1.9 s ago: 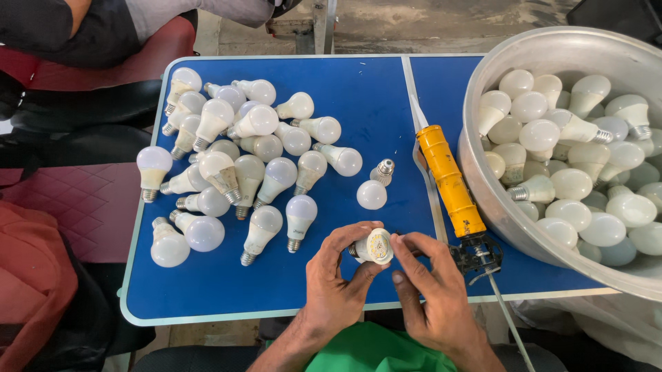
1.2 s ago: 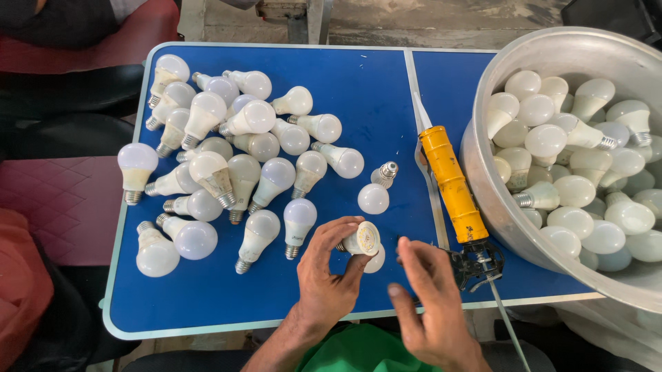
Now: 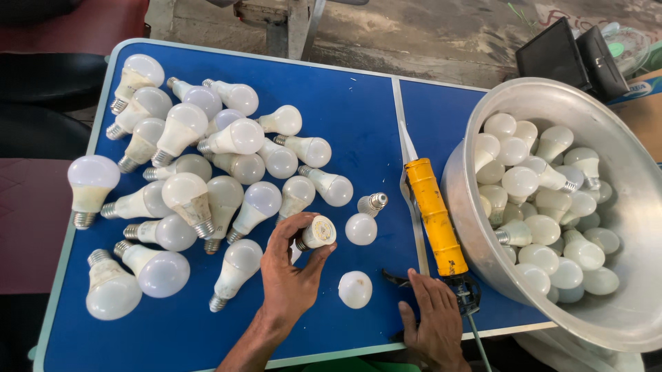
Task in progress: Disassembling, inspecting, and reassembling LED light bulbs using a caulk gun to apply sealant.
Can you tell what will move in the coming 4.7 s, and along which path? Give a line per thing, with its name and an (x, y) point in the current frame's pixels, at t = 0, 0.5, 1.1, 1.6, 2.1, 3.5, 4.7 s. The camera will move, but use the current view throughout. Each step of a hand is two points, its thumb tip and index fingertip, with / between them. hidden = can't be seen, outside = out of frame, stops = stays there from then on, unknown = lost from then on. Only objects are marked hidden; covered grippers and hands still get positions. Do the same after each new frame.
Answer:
LED bulb body with screw base: (316, 234) (314, 234) (305, 237) (300, 241) (294, 240) (330, 255) (443, 334)
left hand: (332, 248)/(311, 222) (330, 247)/(311, 222) (320, 249)/(301, 222) (316, 255)/(299, 225) (311, 253)/(292, 226) (342, 272)/(327, 232) (451, 362)/(436, 317)
right hand: (401, 305)/(410, 272) (408, 296)/(408, 273) (410, 293)/(408, 275) (405, 281)/(424, 252) (407, 127)/(399, 112) (427, 287)/(435, 239) (438, 360)/(461, 327)

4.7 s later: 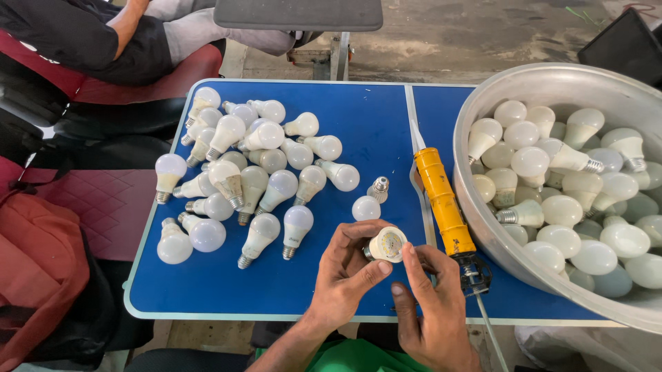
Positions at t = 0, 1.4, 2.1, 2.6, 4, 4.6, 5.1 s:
LED bulb body with screw base: (386, 245) (295, 208) (308, 189) (331, 152) (311, 158) (305, 160) (300, 159)
left hand: (389, 264)/(383, 235) (307, 223)/(282, 207) (318, 200)/(303, 180) (339, 160)/(326, 146) (317, 169)/(306, 153) (310, 170)/(301, 155) (305, 166)/(298, 154)

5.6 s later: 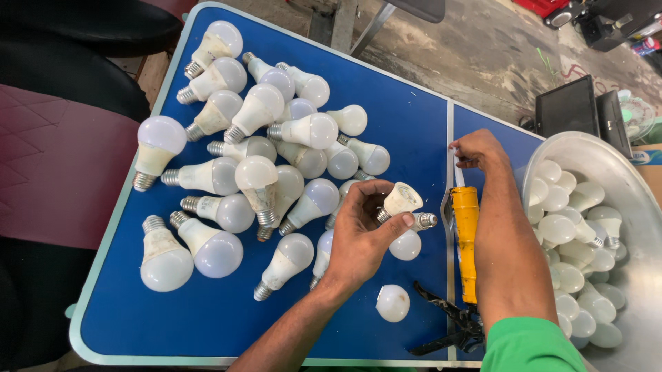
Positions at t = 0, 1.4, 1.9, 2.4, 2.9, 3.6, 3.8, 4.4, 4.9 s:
LED bulb body with screw base: (400, 200) (502, 301) (484, 289) (481, 294) (440, 255) (415, 215) (417, 219) (410, 218) (401, 215)
left hand: (415, 218)/(392, 189) (500, 322)/(493, 292) (483, 304)/(479, 292) (483, 305)/(483, 295) (451, 275)/(435, 242) (424, 233)/(409, 203) (424, 236)/(409, 207) (420, 237)/(404, 206) (412, 230)/(393, 203)
right hand: (458, 150)/(455, 146) (479, 328)/(513, 303) (485, 350)/(486, 323) (459, 329)/(477, 292) (446, 318)/(468, 290) (417, 313)/(435, 289) (430, 316)/(436, 290) (433, 315)/(435, 290) (478, 236)/(486, 216)

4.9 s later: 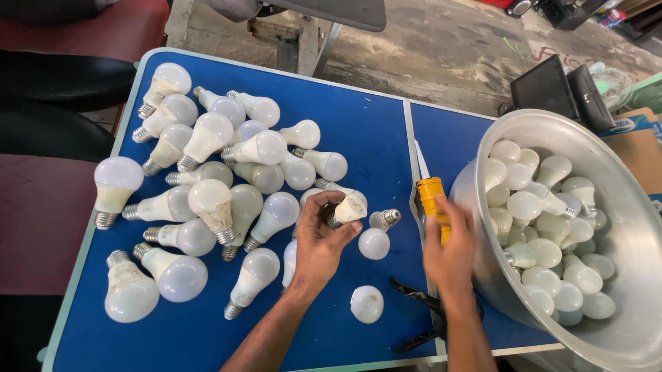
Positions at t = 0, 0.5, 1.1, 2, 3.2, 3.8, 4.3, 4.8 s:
LED bulb body with screw base: (349, 210) (343, 204) (342, 206) (350, 214) (446, 324) (441, 324) (420, 304) (380, 258)
left hand: (360, 222)/(340, 200) (356, 218)/(337, 194) (356, 219)/(338, 195) (359, 228)/(340, 202) (444, 348)/(433, 306) (440, 340)/(434, 317) (417, 315)/(420, 311) (388, 269)/(371, 254)
right hand: (433, 219)/(438, 199) (425, 147)/(422, 138) (417, 144)/(423, 144) (444, 253)/(458, 213) (440, 344)/(469, 331) (447, 353)/(458, 312) outside/(445, 338) (405, 326)/(416, 287)

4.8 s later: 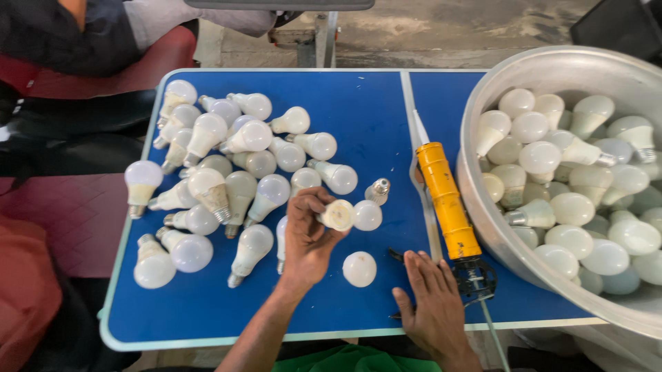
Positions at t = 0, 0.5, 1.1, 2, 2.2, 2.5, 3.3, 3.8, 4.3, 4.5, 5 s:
LED bulb body with screw base: (336, 216) (323, 202) (302, 200) (297, 198) (290, 196) (289, 198) (380, 270) (384, 273) (374, 263) (357, 253) (273, 261)
left hand: (348, 227)/(324, 212) (335, 217)/(314, 200) (311, 215)/(291, 197) (306, 214)/(289, 196) (302, 213)/(280, 193) (303, 213)/(281, 197) (375, 290)/(362, 265) (385, 289)/(370, 275) (371, 271)/(360, 275) (360, 267)/(342, 264) (275, 281)/(260, 256)
right hand: (395, 290)/(407, 252) (398, 276)/(402, 251) (405, 244)/(420, 216) (410, 110)/(403, 112) (408, 107)/(393, 99) (366, 179)/(366, 138) (396, 289)/(402, 268) (411, 296)/(414, 261) (382, 325)/(383, 286) (402, 322)/(410, 282) (387, 278)/(419, 228)

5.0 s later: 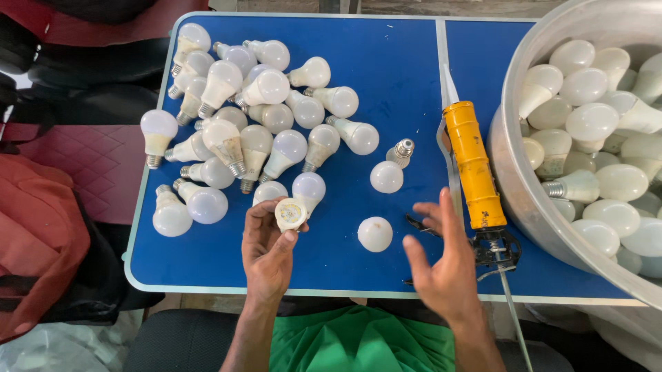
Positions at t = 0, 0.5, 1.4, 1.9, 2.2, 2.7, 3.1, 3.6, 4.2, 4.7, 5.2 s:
LED bulb body with screw base: (290, 214) (295, 225) (371, 232) (380, 236) (379, 236) (376, 230) (379, 234) (377, 246) (399, 262) (384, 251) (367, 256)
white plastic bulb dome: (374, 234) (374, 234) (423, 235) (421, 239) (418, 238) (412, 226) (410, 230) (417, 242) (431, 255) (416, 247) (392, 252)
left hand: (291, 233)/(276, 208) (284, 239)/(290, 214) (367, 233)/(377, 216) (375, 233)/(387, 223) (376, 227)/(387, 224) (379, 229)/(386, 212) (384, 248)/(389, 217) (381, 248)/(378, 230) (401, 275)/(399, 240) (390, 264)/(386, 237) (370, 249)/(378, 235)
right hand: (407, 238)/(447, 188) (345, 252)/(369, 187) (416, 268)/(460, 181) (411, 269)/(449, 185) (409, 269)/(436, 187) (406, 254)/(431, 170) (414, 247)/(432, 167) (435, 254)/(450, 164) (455, 249)/(457, 185) (438, 231)/(444, 170) (404, 254)/(413, 185)

